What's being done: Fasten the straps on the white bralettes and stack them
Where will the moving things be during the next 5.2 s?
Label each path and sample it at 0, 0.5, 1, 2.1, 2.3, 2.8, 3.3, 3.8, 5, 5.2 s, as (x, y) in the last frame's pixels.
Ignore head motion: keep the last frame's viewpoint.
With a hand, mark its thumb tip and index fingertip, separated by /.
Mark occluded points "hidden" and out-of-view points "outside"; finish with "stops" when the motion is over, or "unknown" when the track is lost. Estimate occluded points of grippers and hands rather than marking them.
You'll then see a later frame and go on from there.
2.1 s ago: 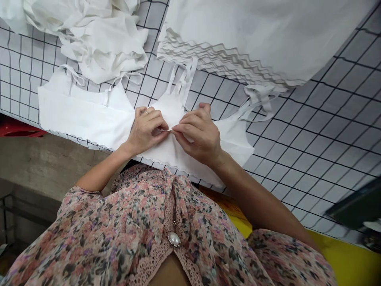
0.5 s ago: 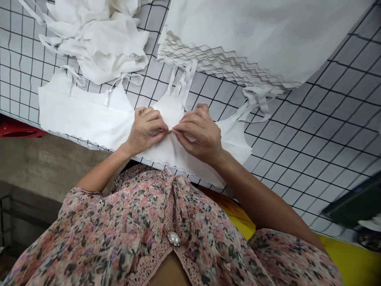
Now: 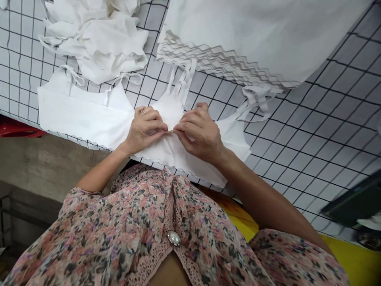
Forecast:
white bralette with scalloped hem: (186, 153) (184, 149) (187, 142) (187, 140) (186, 141) (184, 141) (180, 137) (183, 138) (194, 147) (192, 147)
left hand: (168, 129)/(166, 132) (170, 128)/(167, 128) (167, 124)/(163, 125) (137, 146)/(140, 146) (134, 143)/(137, 144) (155, 143)/(161, 118) (209, 137)/(222, 134) (208, 139)/(218, 132) (273, 108)/(280, 117) (273, 113)/(274, 122)
right hand: (173, 129)/(174, 132) (172, 121)/(175, 130) (175, 83)/(183, 82) (209, 171)/(214, 169) (218, 171)/(215, 173) (205, 165)/(221, 144) (250, 105)/(243, 106) (313, 74)/(333, 71) (274, 131)/(261, 125) (250, 126)/(246, 134)

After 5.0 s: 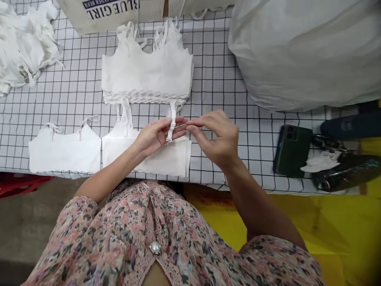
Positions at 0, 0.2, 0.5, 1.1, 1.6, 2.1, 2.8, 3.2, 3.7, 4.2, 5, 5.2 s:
left hand: (174, 117)/(182, 121) (176, 120)/(182, 124) (177, 137)/(172, 137) (169, 134)/(165, 137) (164, 135)/(163, 137) (163, 140)/(161, 139) (157, 145)/(156, 144) (159, 145)/(160, 146) (159, 147)/(161, 148) (160, 148)/(160, 149) (161, 148)/(159, 150) (161, 147)/(157, 150)
right hand: (182, 129)/(179, 128) (171, 130)/(176, 135) (172, 129)/(178, 133) (165, 134)/(164, 135) (163, 134)/(166, 137) (162, 137)/(164, 139) (166, 139)/(166, 141) (169, 140)/(166, 144) (168, 143)/(165, 147) (165, 144)/(163, 148) (163, 143)/(161, 146) (160, 143)/(160, 146)

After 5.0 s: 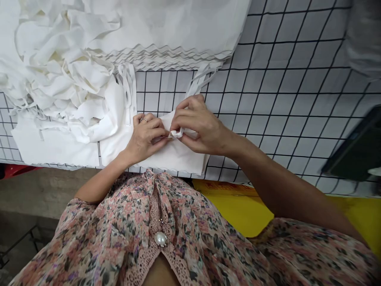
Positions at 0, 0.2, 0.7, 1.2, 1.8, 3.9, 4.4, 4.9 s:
bunch of loose white bralettes: (58, 62) (58, 62) (58, 62) (58, 62) (58, 62) outside (161, 53) (326, 105)
left hand: (170, 136)/(167, 138) (170, 136)/(164, 139) (170, 136)/(166, 137) (166, 130)/(164, 127) (154, 144)/(167, 133) unknown
right hand: (173, 131)/(170, 135) (169, 132)/(169, 136) (172, 129)/(171, 130) (189, 68)/(192, 72) (181, 122)/(171, 99) unknown

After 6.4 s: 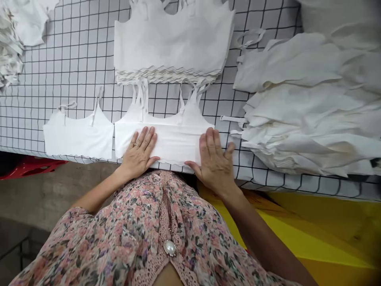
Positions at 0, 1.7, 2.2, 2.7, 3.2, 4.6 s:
left hand: (158, 159)/(157, 133) (183, 110)/(190, 96) unknown

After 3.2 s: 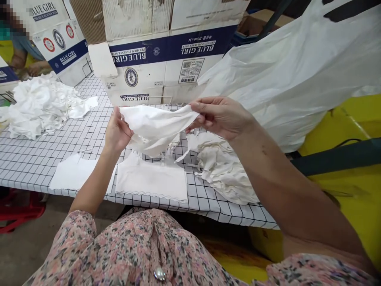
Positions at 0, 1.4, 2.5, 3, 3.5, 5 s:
white bralette with scalloped hem: (158, 129) (182, 126) (173, 124) (171, 126) (181, 124) (167, 126)
left hand: (121, 104)/(130, 107) (166, 118)/(164, 110) (144, 91)/(139, 104) (145, 121)/(147, 119) (152, 113)/(153, 114) (175, 101)/(188, 103)
right hand: (184, 107)/(190, 111) (172, 88)/(179, 94) unknown

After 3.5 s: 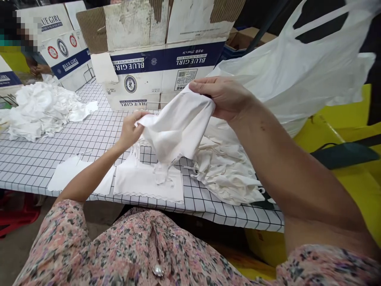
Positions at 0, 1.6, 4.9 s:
white bralette with scalloped hem: (177, 127) (165, 129) (161, 128)
left hand: (151, 117)/(152, 118) (172, 106)/(184, 108) (131, 124)/(127, 119)
right hand: (183, 86)/(184, 94) (177, 107)/(175, 109) (184, 123)/(191, 123)

